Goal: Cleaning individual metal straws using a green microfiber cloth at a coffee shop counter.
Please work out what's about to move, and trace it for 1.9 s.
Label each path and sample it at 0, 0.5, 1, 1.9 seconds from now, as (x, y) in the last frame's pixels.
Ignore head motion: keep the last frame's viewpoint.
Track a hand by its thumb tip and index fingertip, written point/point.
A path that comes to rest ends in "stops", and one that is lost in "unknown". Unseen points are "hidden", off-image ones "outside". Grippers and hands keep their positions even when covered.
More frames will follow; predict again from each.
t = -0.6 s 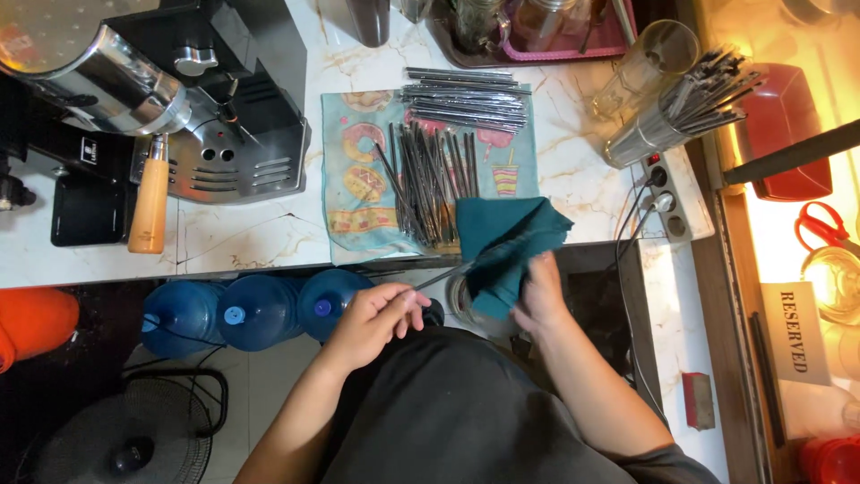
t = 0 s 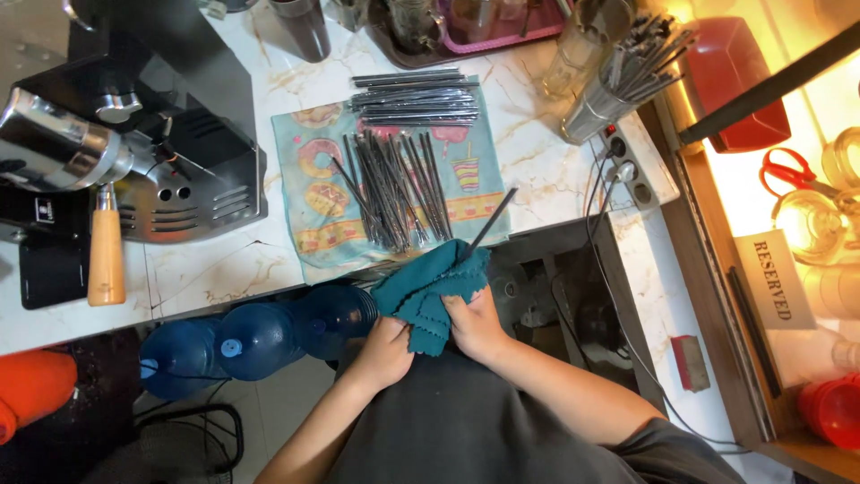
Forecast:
green microfiber cloth: (433, 290) (507, 237) (506, 257) (484, 328)
metal straw: (465, 254) (441, 297) (421, 277) (426, 274)
left hand: (424, 309)/(437, 286) (417, 312)/(412, 338) (403, 299)/(409, 313) (423, 264)/(434, 272)
right hand: (444, 293)/(440, 281) (526, 231)/(508, 220) (535, 264)/(519, 252) (486, 331)/(497, 337)

